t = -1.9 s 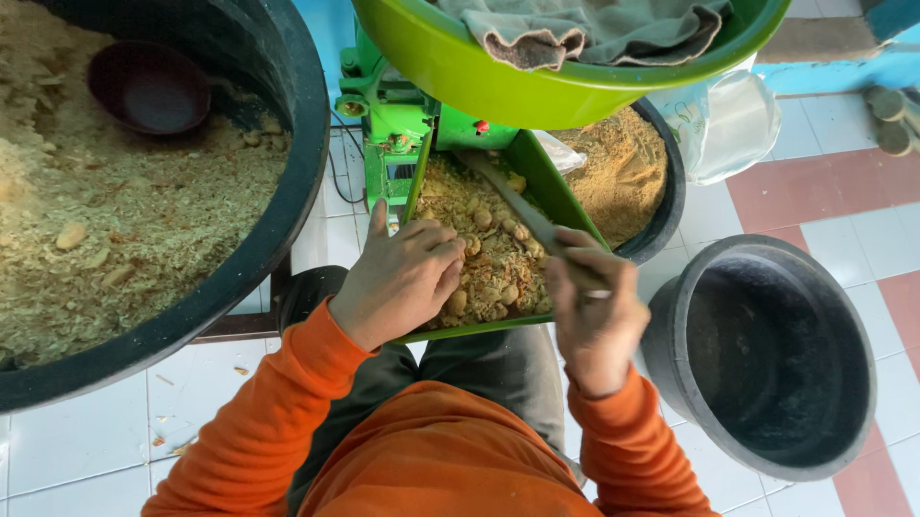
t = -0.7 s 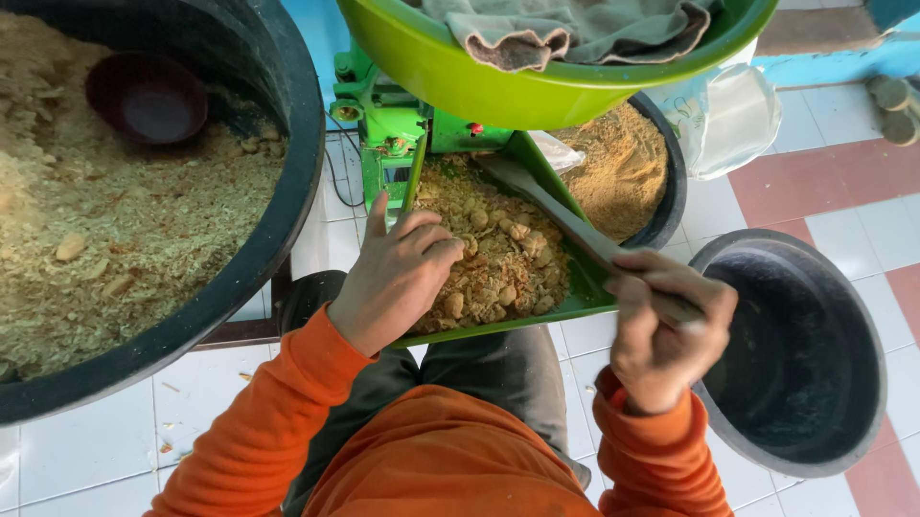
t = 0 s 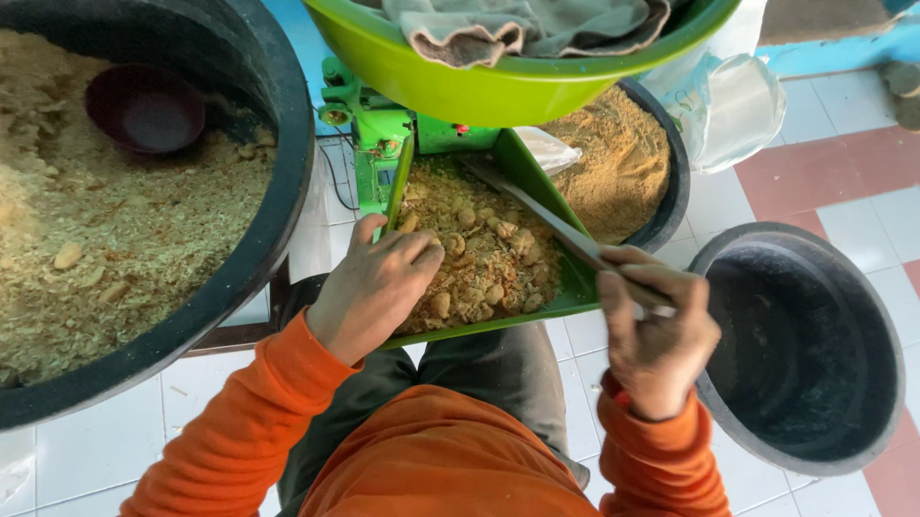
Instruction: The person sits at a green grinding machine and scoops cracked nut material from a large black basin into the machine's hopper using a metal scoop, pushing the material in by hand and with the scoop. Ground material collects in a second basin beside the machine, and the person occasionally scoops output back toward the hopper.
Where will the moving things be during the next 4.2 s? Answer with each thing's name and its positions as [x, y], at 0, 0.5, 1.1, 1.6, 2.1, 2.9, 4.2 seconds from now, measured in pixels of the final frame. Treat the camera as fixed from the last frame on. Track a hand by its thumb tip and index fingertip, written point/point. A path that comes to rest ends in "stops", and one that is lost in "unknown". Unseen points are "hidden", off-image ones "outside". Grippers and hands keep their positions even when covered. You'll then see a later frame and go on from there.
long wooden spatula: [558, 225] [603, 264] [606, 264] [556, 226] [581, 233] [544, 231] [573, 230]
left hand: [415, 270]/[430, 253] [410, 208]/[411, 211] [427, 190]/[419, 206] [412, 201]/[416, 211] [427, 200]/[421, 212] [401, 230]/[396, 239] [452, 244]/[456, 234]
right hand: [608, 274]/[637, 274] [667, 300]/[698, 303] [655, 300]/[693, 305] [590, 282]/[619, 271] [633, 279]/[665, 279] [573, 268]/[604, 267] [633, 279]/[657, 279]

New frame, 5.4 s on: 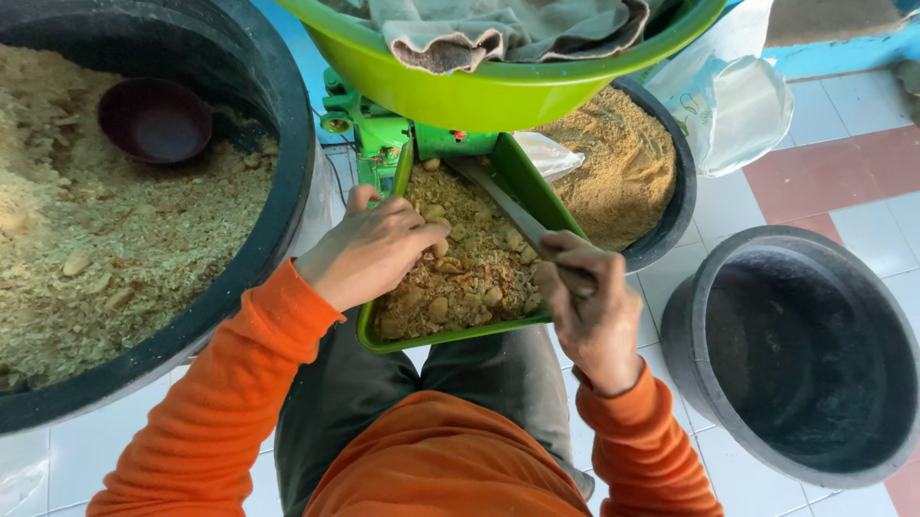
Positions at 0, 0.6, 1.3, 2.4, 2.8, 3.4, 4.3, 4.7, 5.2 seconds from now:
long wooden spatula: [520, 218] [503, 250] [615, 259] [529, 235] [523, 222] [533, 253] [496, 222] [695, 315] [565, 247]
left hand: [410, 253]/[435, 245] [409, 256]/[430, 247] [454, 272]/[460, 277] [426, 264]/[441, 254] [425, 259]/[434, 257] [426, 258]/[430, 261] [415, 254]/[427, 256] [474, 283]/[482, 284] [453, 296]/[457, 300]
right hand: [563, 275]/[589, 268] [536, 288]/[568, 281] [712, 321]/[748, 329] [561, 278]/[589, 275] [557, 273]/[584, 270] [560, 288]/[589, 287] [523, 272]/[546, 264] [861, 375]/[844, 368] [623, 320]/[654, 308]

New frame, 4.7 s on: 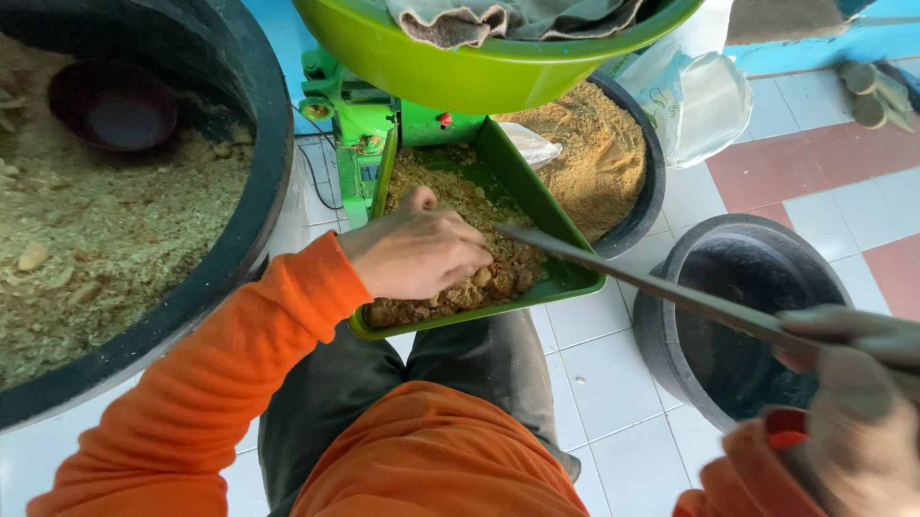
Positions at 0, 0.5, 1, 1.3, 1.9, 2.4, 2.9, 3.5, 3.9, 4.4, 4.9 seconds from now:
long wooden spatula: [676, 294] [554, 232] [554, 235] [557, 237] [500, 209] [554, 228] [505, 205] [529, 238] [531, 228] [535, 229] [497, 202]
left hand: [462, 270]/[469, 271] [442, 283]/[446, 287] [426, 264]/[440, 262] [436, 173]/[455, 165] [435, 232]/[448, 228] [424, 185]/[430, 186] [418, 228]/[417, 219] [425, 241]/[414, 228] stops
right hand: [825, 343]/[810, 339] [609, 300]/[639, 288] [599, 267]/[625, 264] [609, 290]/[638, 285] [529, 264]/[555, 255] [608, 280]/[637, 279] [527, 257]/[550, 248] [595, 305]/[600, 285] [584, 292]/[588, 271] [589, 296]/[588, 272] [520, 241]/[525, 219]

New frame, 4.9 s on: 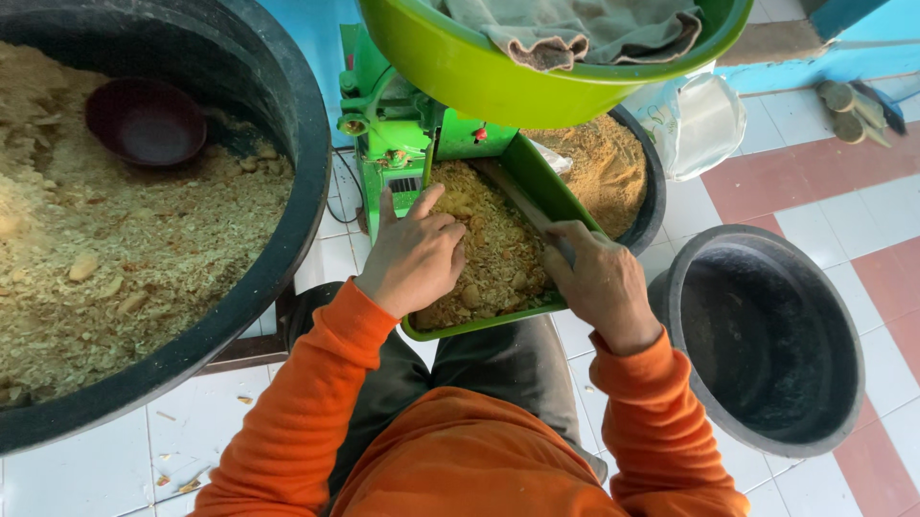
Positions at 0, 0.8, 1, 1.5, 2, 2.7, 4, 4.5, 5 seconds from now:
long wooden spatula: [529, 211] [540, 230] [525, 212] [591, 239] [533, 246] [539, 221] [543, 210] [523, 222] [565, 228]
left hand: [454, 253]/[450, 242] [455, 251]/[449, 241] [458, 249]/[448, 240] [472, 247]/[451, 226] [466, 262]/[461, 236] stops
right hand: [552, 248]/[555, 227] [576, 276]/[576, 252] [547, 252]/[551, 232] [658, 285]/[649, 261] [576, 296]/[576, 273] [556, 257]/[554, 240] [560, 244]/[561, 224] [543, 258]/[543, 243] [600, 275]/[598, 254]

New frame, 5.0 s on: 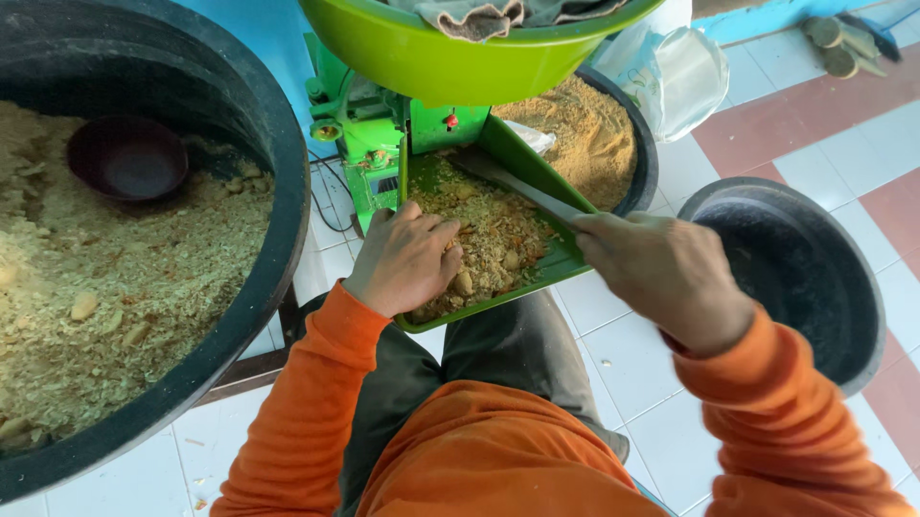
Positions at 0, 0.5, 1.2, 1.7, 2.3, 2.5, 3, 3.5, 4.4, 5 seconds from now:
long wooden spatula: [546, 203] [510, 190] [509, 186] [699, 264] [543, 194] [547, 190] [531, 200] [618, 221] [525, 190] [605, 232]
left hand: [456, 252]/[452, 229] [449, 250]/[453, 226] [450, 252]/[452, 227] [455, 252]/[454, 227] [448, 206]/[427, 216] [441, 210]/[417, 219] [427, 212]/[423, 216] [480, 257]/[468, 235] [458, 245]/[451, 229] [456, 243]/[450, 228]
right hand: [586, 245]/[583, 224] [525, 220]/[527, 203] [522, 211]/[526, 200] [775, 291]/[762, 267] [580, 236]/[579, 213] [583, 228]/[581, 206] [560, 235]/[560, 222] [714, 277]/[699, 251] [553, 224]/[552, 208] [700, 281]/[681, 253]

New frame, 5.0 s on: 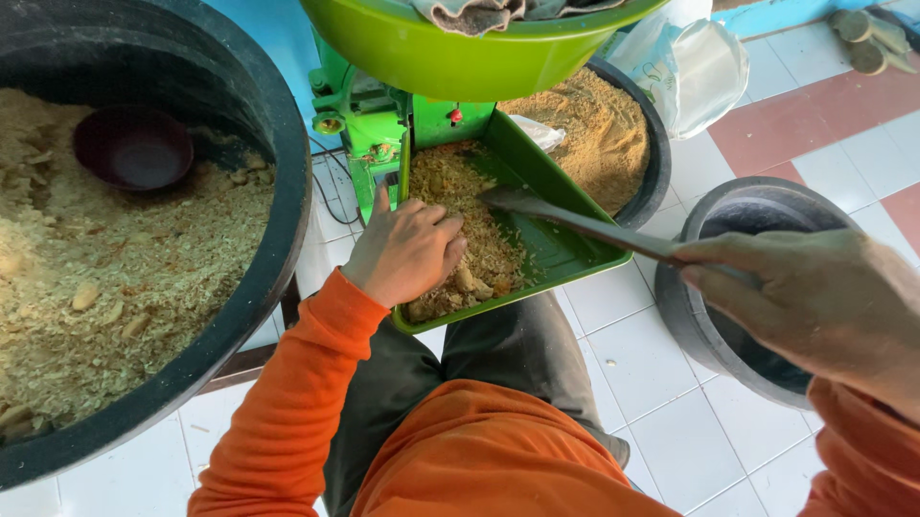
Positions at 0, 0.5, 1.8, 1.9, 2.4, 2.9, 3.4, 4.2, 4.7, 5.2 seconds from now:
long wooden spatula: [611, 234] [598, 228] [501, 233] [494, 220] [568, 226] [515, 183] [636, 227] [630, 233] [548, 202] [604, 222]
left hand: [459, 242]/[452, 225] [455, 241]/[453, 226] [464, 256]/[462, 241] [463, 254]/[464, 239] [460, 257]/[461, 241] [458, 252]/[457, 243] [457, 236]/[481, 232] [441, 222]/[415, 212] [426, 229]/[422, 234] [446, 163]/[440, 172]
right hand: [709, 288]/[690, 258] [670, 283]/[660, 244] [549, 278]/[548, 261] [533, 264]/[535, 253] [621, 276]/[621, 243] [534, 214]/[538, 205] [705, 274]/[707, 254] [721, 286]/[694, 253] [575, 233]/[581, 225] [676, 277]/[675, 261]

